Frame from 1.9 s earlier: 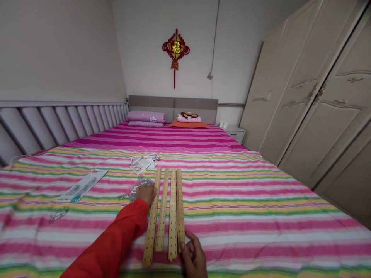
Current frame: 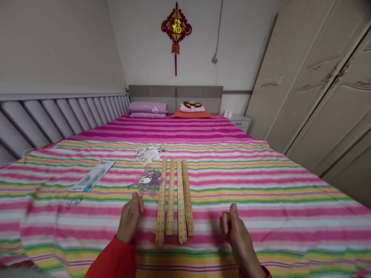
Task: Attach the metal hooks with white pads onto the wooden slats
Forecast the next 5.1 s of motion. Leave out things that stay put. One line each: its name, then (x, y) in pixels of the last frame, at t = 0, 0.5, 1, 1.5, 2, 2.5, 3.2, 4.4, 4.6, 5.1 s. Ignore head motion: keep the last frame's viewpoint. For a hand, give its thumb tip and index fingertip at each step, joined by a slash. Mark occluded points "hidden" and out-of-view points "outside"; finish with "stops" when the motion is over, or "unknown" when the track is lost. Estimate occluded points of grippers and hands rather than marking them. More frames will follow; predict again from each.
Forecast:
wooden slat: (188, 196) (188, 196) (188, 196) (188, 196) (188, 196) (188, 196) (188, 196) (196, 197) stops
metal hook with white pad: (147, 180) (147, 181) (136, 172) (180, 207) (188, 227) (192, 230) (191, 236) (196, 230) (197, 230) (204, 225)
left hand: (137, 191)/(139, 209) (143, 182)/(143, 182) (141, 174)/(137, 177) (177, 208)/(176, 208) (188, 217)/(187, 221) (191, 226)/(189, 226) (189, 231)/(189, 231) (193, 225)/(192, 226) (196, 224)/(195, 224) (203, 223)/(202, 222)

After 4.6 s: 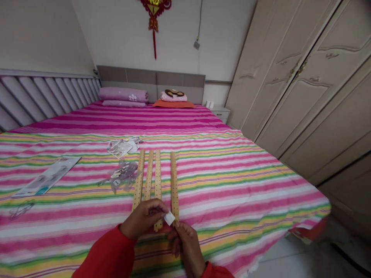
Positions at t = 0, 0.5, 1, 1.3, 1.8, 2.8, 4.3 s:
metal hook with white pad: (169, 219) (177, 212) stops
left hand: (168, 214)/(168, 214) (177, 211)/(176, 210) (181, 230)/(178, 231) (179, 231)/(175, 233) (173, 220)/(176, 220) (179, 209)/(181, 220) (172, 205)/(182, 222)
right hand: (178, 220)/(174, 231) (180, 215)/(180, 212) (178, 211)/(179, 210) (179, 210)/(178, 209) (177, 208)/(175, 208) (176, 206)/(175, 208) (178, 205)/(178, 213)

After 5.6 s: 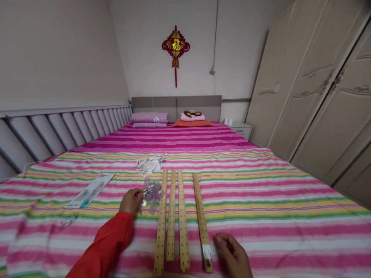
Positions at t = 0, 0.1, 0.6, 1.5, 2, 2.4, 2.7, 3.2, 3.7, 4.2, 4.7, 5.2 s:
metal hook with white pad: (145, 192) (145, 191) (133, 184) (208, 220) (205, 229) stops
left hand: (146, 193)/(145, 194) (146, 192)/(146, 193) (134, 181)/(133, 182) (210, 218)/(207, 218) (205, 226)/(204, 224) (200, 224)/(204, 223) (199, 224)/(203, 224) (199, 224)/(203, 225) (198, 236)/(206, 228) (187, 223)/(193, 214) (139, 198)/(146, 190) (142, 193)/(144, 193)
right hand: (217, 238)/(215, 239) (218, 237)/(216, 238) (216, 237)/(215, 239) (213, 225)/(211, 221) (207, 223)/(208, 225) (206, 222)/(208, 226) (206, 222)/(208, 226) (207, 222)/(210, 226) (205, 225)/(208, 225) (206, 222)/(208, 228) (207, 220)/(208, 228) (208, 220)/(208, 228)

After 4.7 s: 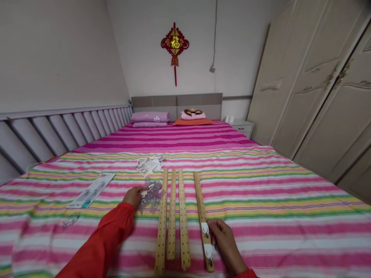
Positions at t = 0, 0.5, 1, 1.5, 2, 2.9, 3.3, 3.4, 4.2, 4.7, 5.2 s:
metal hook with white pad: (144, 193) (144, 193) (163, 194) (201, 215) (204, 212) stops
left hand: (140, 197)/(147, 189) (143, 192)/(145, 192) (161, 192)/(161, 191) (201, 212)/(198, 211) (202, 212)/(198, 208) (204, 207)/(201, 205) (203, 207)/(201, 206) (202, 208)/(201, 207) (201, 210)/(202, 208) (200, 214)/(202, 214) (182, 199)/(183, 195)
right hand: (207, 219)/(209, 226) (208, 218)/(209, 227) (211, 217)/(211, 227) (207, 214)/(206, 212) (211, 211)/(209, 212) (204, 205)/(205, 207) (204, 206)/(205, 208) (205, 206)/(205, 208) (205, 207)/(206, 209) (202, 208)/(206, 210) (203, 204)/(207, 212)

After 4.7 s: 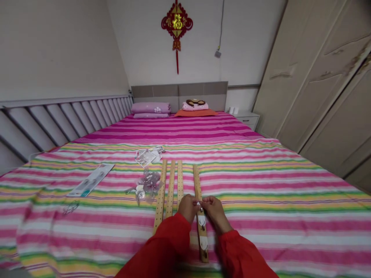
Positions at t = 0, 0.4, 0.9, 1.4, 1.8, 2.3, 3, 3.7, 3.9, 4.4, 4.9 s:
metal hook with white pad: hidden hidden hidden hidden (145, 177) (195, 198) (201, 195) (204, 192) (202, 186) (199, 189) (199, 190)
left hand: (197, 206)/(199, 206) (179, 192)/(180, 187) (139, 186)/(133, 191) unknown
right hand: (199, 200)/(203, 202) (201, 196)/(204, 205) (202, 195)/(205, 205) (202, 195)/(206, 205) (204, 194)/(206, 205) (209, 192)/(203, 196) (205, 197)/(205, 196) (205, 189)/(206, 195) (205, 187)/(206, 190) (200, 186)/(203, 193) (200, 187)/(202, 192)

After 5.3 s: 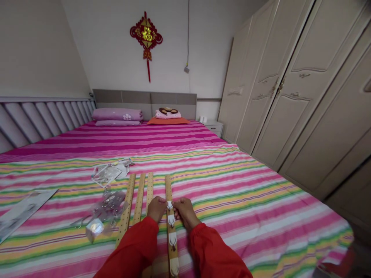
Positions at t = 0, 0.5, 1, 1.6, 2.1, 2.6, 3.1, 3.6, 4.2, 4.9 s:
wooden slat: (171, 225) (171, 225) (172, 230) (174, 239) stops
metal hook with white pad: (170, 205) (169, 206) (171, 208) (172, 221) stops
metal hook with white pad: hidden hidden hidden hidden hidden (103, 196) (112, 192) (169, 204) stops
left hand: (169, 203)/(166, 202) (167, 205)/(166, 204) (168, 206)/(167, 211) (162, 214)/(159, 214) (105, 204)/(108, 201) (103, 203)/(104, 204) (112, 199)/(110, 196) (169, 203)/(168, 207) (171, 201)/(169, 203) (168, 201)/(168, 203)
right hand: (171, 201)/(175, 206) (171, 201)/(174, 207) (173, 201)/(176, 214) (173, 216)/(176, 222) (174, 214)/(176, 222) (174, 214)/(177, 222) (175, 213)/(178, 221) (171, 201)/(171, 201) (170, 198)/(173, 202) (170, 200)/(174, 203)

